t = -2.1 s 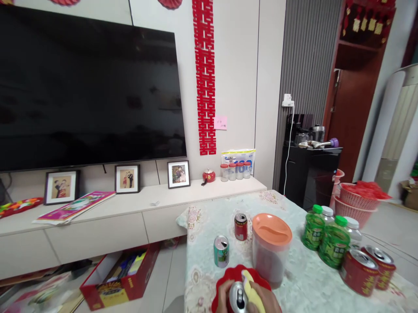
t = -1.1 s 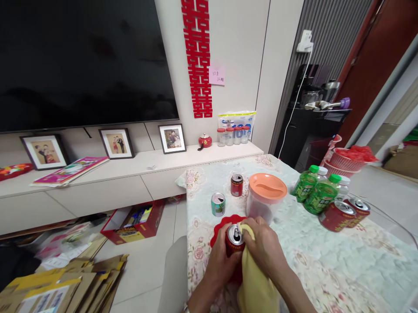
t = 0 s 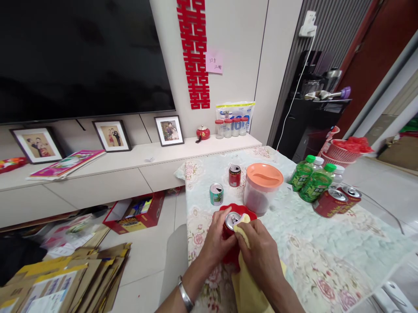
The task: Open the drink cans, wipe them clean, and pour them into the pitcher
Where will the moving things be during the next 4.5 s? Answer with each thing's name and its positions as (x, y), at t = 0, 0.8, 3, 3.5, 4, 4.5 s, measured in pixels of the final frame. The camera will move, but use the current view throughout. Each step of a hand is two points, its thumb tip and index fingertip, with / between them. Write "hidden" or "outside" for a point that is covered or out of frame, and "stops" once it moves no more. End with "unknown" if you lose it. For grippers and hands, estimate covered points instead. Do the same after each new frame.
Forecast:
yellow cloth: (251, 283) (254, 278) hidden hidden (243, 237) (241, 265)

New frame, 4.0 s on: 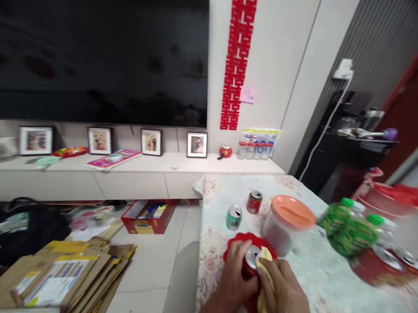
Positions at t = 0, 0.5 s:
yellow cloth: (263, 278) outside
left hand: (256, 279)/(253, 244) (254, 267)/(252, 248)
right hand: (260, 273)/(255, 264) (258, 276)/(251, 274)

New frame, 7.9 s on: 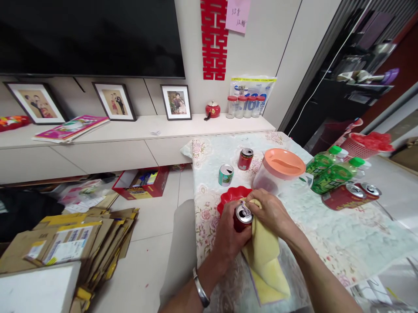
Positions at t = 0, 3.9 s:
red drink can with gold lettering: (242, 218) (299, 217)
yellow cloth: (266, 259) (285, 255)
left hand: (249, 226)/(243, 204) (244, 230)/(234, 211)
right hand: (250, 202)/(247, 204) (293, 220)/(305, 202)

